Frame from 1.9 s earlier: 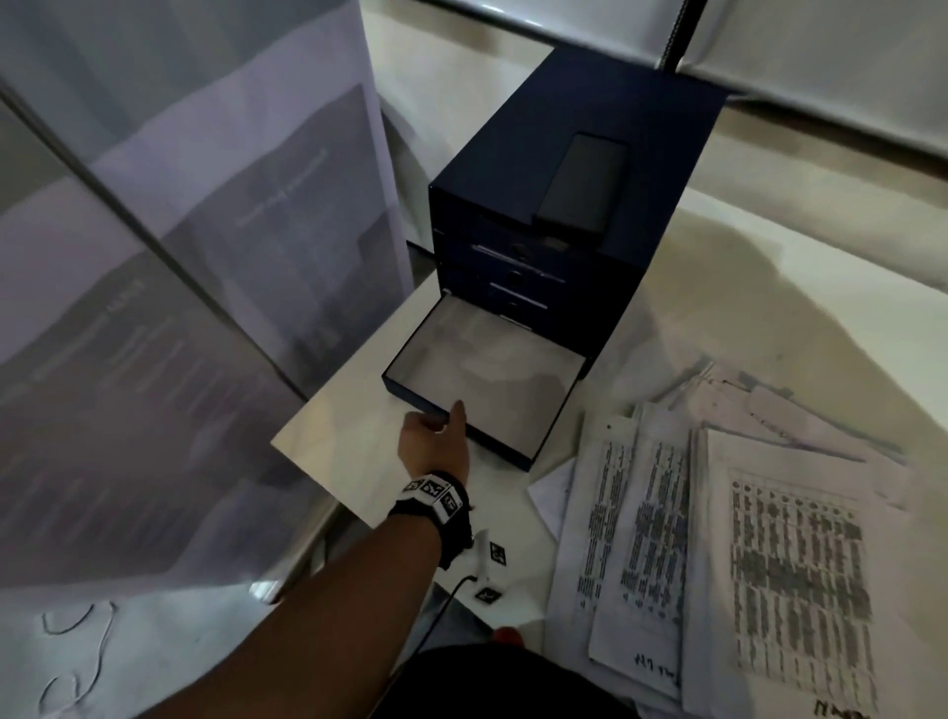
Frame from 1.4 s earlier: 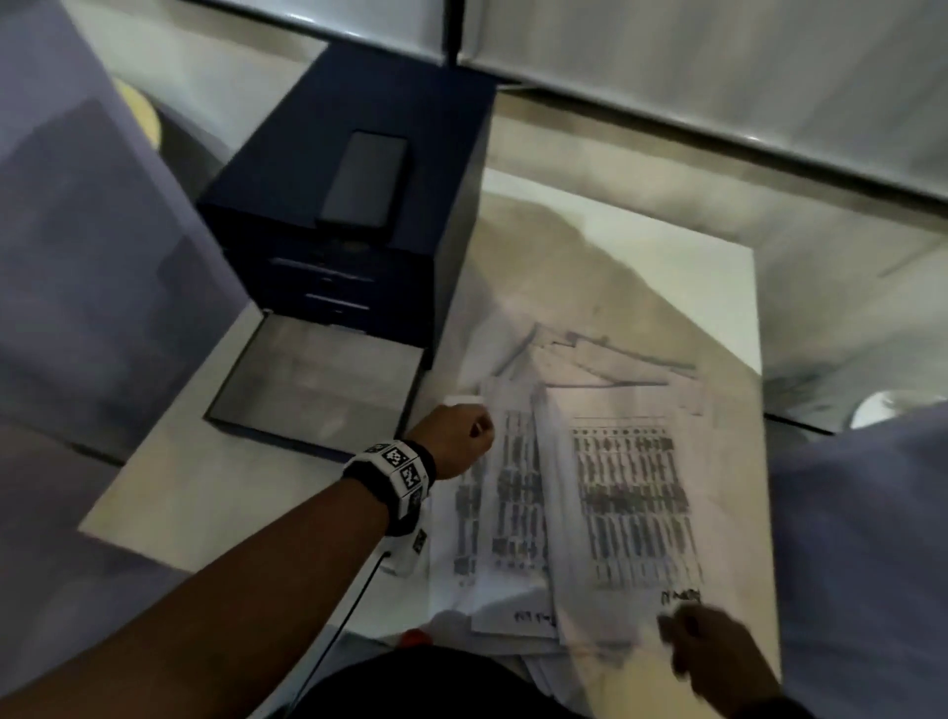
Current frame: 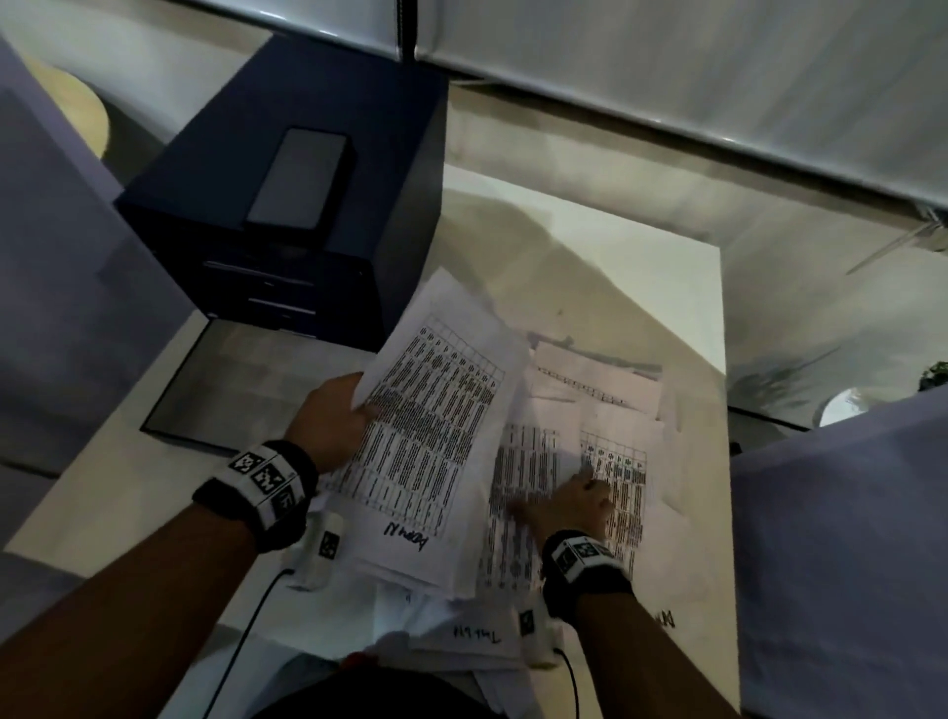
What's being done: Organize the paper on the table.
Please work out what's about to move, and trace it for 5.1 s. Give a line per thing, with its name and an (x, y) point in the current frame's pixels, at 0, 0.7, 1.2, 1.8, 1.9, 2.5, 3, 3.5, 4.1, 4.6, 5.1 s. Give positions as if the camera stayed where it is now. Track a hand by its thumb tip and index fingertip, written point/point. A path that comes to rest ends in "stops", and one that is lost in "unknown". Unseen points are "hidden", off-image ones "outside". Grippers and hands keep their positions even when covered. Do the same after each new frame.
stack of printed papers: (430, 430) (439, 436) (450, 462) (441, 419) (430, 415) (414, 411) (449, 451) (461, 475) (401, 411) (401, 412) (429, 422)
printed sheets marked Task List: (526, 497) (614, 431) (555, 453) hidden hidden hidden hidden hidden hidden hidden hidden
printed sheets marked TASKLIST: (619, 482) (619, 482) (619, 482) (569, 506) (561, 508) (546, 505) (651, 391) hidden hidden hidden hidden
printed sheets marked ADMIN: hidden hidden hidden hidden hidden hidden hidden hidden (515, 488) (538, 496) (609, 415)
left hand: (375, 402)/(392, 387) (402, 424)/(401, 410) (428, 436)/(419, 433) (387, 410)/(390, 386) (374, 403)/(375, 379) (364, 403)/(361, 381) (404, 448)/(396, 422) (417, 456)/(402, 433) (345, 395)/(345, 367) (347, 397)/(342, 370) (379, 407)/(373, 382)
right hand: (505, 503)/(590, 467) (650, 422)/(682, 424) (581, 448)/(611, 443) (581, 494)/(661, 494) (567, 502)/(653, 493) (572, 502)/(615, 492) (677, 388)/(712, 397) (522, 460)/(540, 444) (512, 478)/(602, 439) (547, 506)/(622, 438) (633, 416)/(665, 406)

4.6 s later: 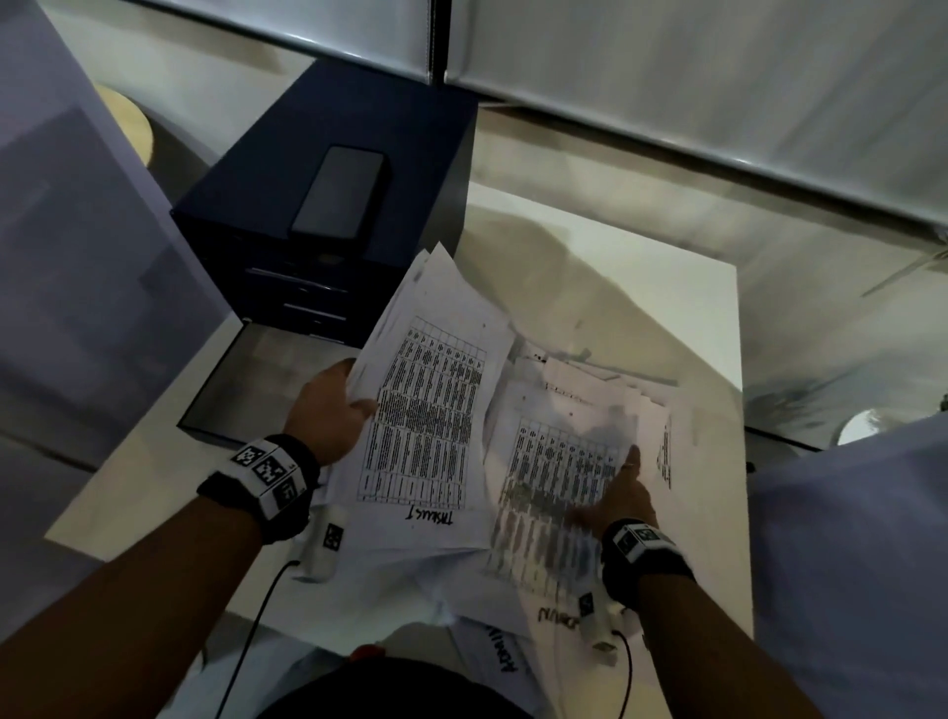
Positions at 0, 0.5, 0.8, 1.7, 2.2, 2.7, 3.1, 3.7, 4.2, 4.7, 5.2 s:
stack of printed papers: (430, 415) (455, 426) (484, 450) (505, 468) (456, 412) (458, 409) (463, 431) (465, 464) (481, 422) (439, 386) (421, 372)
printed sheets marked ADMIN: (555, 504) (629, 425) (701, 329) hidden hidden hidden hidden hidden hidden hidden hidden
printed sheets marked ADMIN: hidden (590, 571) (590, 571) (590, 571) (575, 459) (570, 463) (614, 427) (545, 434) hidden hidden hidden
left hand: (377, 399)/(373, 374) (406, 411)/(400, 386) (439, 441)/(418, 393) (462, 448)/(432, 420) (398, 398)/(390, 359) (401, 400)/(382, 353) (408, 414)/(401, 383) (440, 440)/(438, 436) (441, 402)/(442, 374) (405, 368)/(408, 336) (379, 359)/(379, 325)
right hand: (565, 514)/(640, 449) (653, 426)/(685, 418) (715, 342)/(763, 366) (565, 447)/(575, 430) (574, 488)/(657, 480) (564, 486)/(642, 479) (637, 441)/(662, 447) (585, 454)/(618, 436) (572, 475)/(605, 455) (546, 519)/(533, 433) (547, 510)/(533, 481)

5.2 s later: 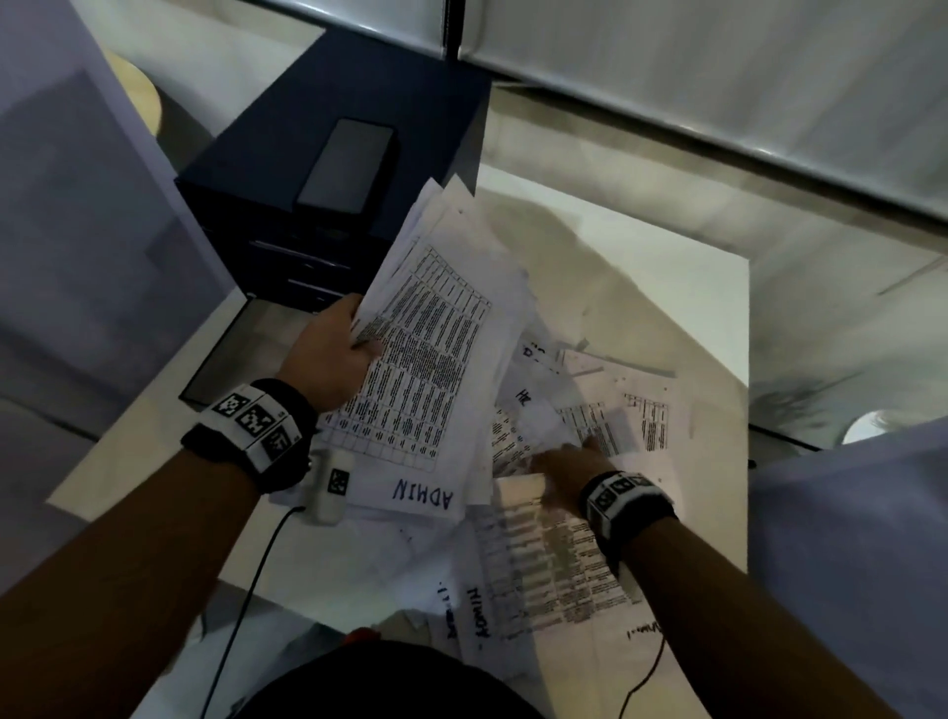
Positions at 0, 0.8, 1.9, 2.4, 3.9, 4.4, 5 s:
stack of printed papers: (424, 353) (452, 442) (446, 362) (447, 366) (488, 470) (466, 456) (508, 457)
printed sheets marked ADMIN: (555, 563) (577, 403) hidden hidden hidden hidden hidden
printed sheets marked HR: (545, 422) hidden (545, 492) (563, 504) (607, 335) (573, 419) hidden
left hand: (382, 338)/(383, 304) (446, 420)/(438, 403) (405, 354)/(401, 321) (408, 356)/(403, 328) (474, 392)/(456, 406) (448, 404)/(449, 420) (445, 423)/(448, 434)
right hand: (545, 496)/(532, 468) (608, 414)/(624, 422) (602, 450)/(648, 410) (602, 483)/(647, 455) (686, 300)/(701, 308) (616, 392)/(626, 399) (579, 428)/(583, 428)

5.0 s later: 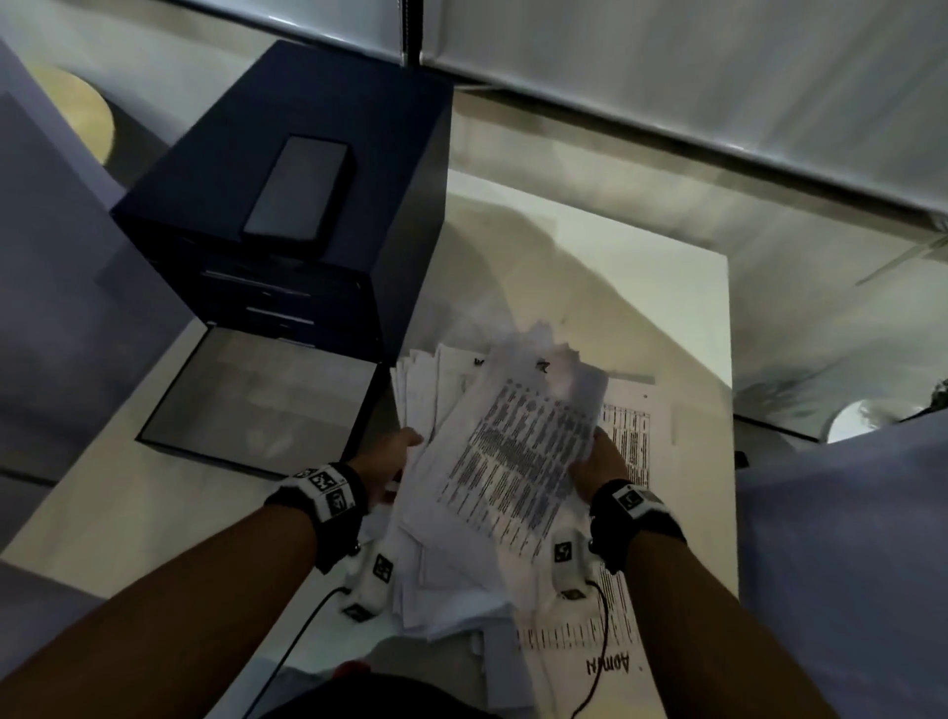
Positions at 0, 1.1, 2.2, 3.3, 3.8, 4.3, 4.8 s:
stack of printed papers: (489, 477) (503, 382) (442, 398) (473, 468) (446, 379) (452, 386) (449, 395)
printed sheets marked ADMIN: (570, 630) (570, 630) (539, 556) hidden hidden hidden hidden
printed sheets marked Receptionist: hidden hidden (568, 429) (568, 429) (524, 475) (575, 489) (589, 488)
left hand: (421, 446)/(426, 458) (446, 394)/(443, 364) (398, 367)/(394, 373) (435, 446)/(412, 417) (397, 371)/(393, 340) (404, 379)/(398, 345) (398, 388)/(391, 357)
right hand: (561, 443)/(565, 442) (562, 399)/(583, 379) (563, 519)/(598, 502) (538, 454)/(566, 450) (528, 477)/(566, 466) (630, 482)/(645, 484) (618, 479)/(641, 475)

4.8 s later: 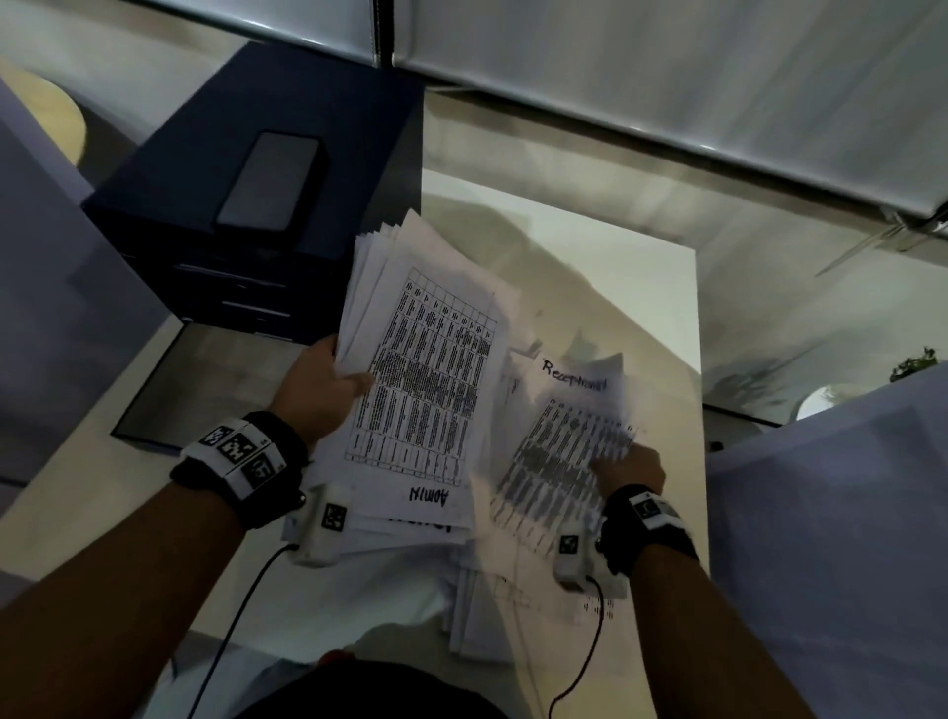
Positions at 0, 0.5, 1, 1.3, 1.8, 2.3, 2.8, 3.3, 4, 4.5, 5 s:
stack of printed papers: (425, 381) (441, 444) (449, 464) (448, 442) (427, 401) (445, 456) (457, 463) (427, 433) (406, 416) (430, 446) (445, 448)
printed sheets marked Receptionist: (563, 467) (633, 356) hidden hidden hidden hidden hidden hidden hidden hidden hidden
printed sheets marked HR: hidden hidden (603, 488) (568, 507) (557, 524) (630, 382) hidden hidden hidden hidden hidden
printed sheets marked HR: hidden hidden hidden hidden hidden (561, 570) (561, 570) (550, 448) (506, 414) (581, 356) hidden
left hand: (374, 375)/(367, 346) (404, 431)/(390, 406) (411, 434)/(388, 419) (397, 419)/(385, 379) (376, 386)/(365, 351) (398, 442)/(381, 402) (408, 427)/(384, 419) (388, 406)/(382, 371) (367, 391)/(360, 369) (388, 419)/(372, 390) (382, 399)/(365, 392)
right hand: (593, 461)/(615, 457) (677, 333)/(691, 322) (504, 447)/(521, 424) (569, 475)/(631, 464) (588, 518)/(629, 511) (684, 364)/(710, 366) (531, 449)/(545, 427) (508, 465)/(591, 458) (499, 456)/(511, 460) (663, 317)/(673, 327) (499, 442)/(524, 427)

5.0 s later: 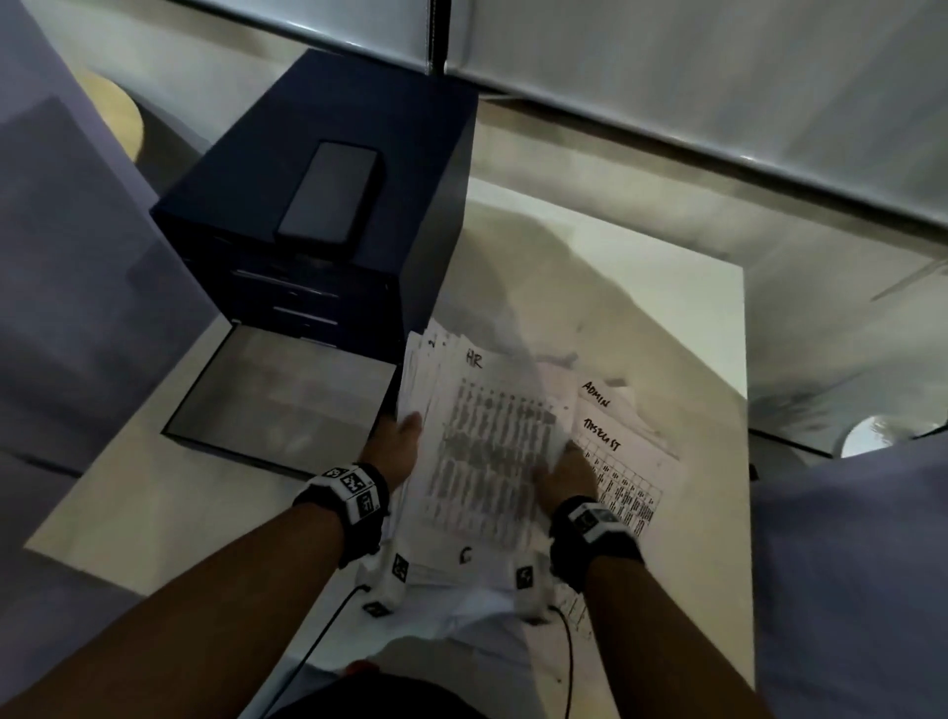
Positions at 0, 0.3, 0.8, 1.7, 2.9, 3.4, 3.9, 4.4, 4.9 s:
stack of printed papers: (481, 463) (470, 456) (544, 325) (555, 371) (439, 400) (438, 411) (457, 455) (425, 469) (485, 478)
printed sheets marked TASKLIST: (622, 489) (622, 489) (622, 489) (622, 489) (570, 510) (567, 504) (614, 462) (579, 432) hidden
left hand: (422, 410)/(403, 402) (434, 429)/(422, 394) (466, 351)/(460, 311) (475, 374)/(478, 378) (399, 367)/(391, 374) (400, 380)/(391, 386) (420, 419)/(407, 420) (428, 447)/(412, 440) (430, 458)/(406, 432)
right hand: (536, 460)/(561, 446) (516, 471)/(561, 436) (597, 389)/(615, 375) (694, 382)/(669, 364) (630, 483)/(637, 479) (571, 505)/(623, 505) (677, 435)/(680, 429) (648, 389)/(663, 387) (540, 431)/(551, 438)

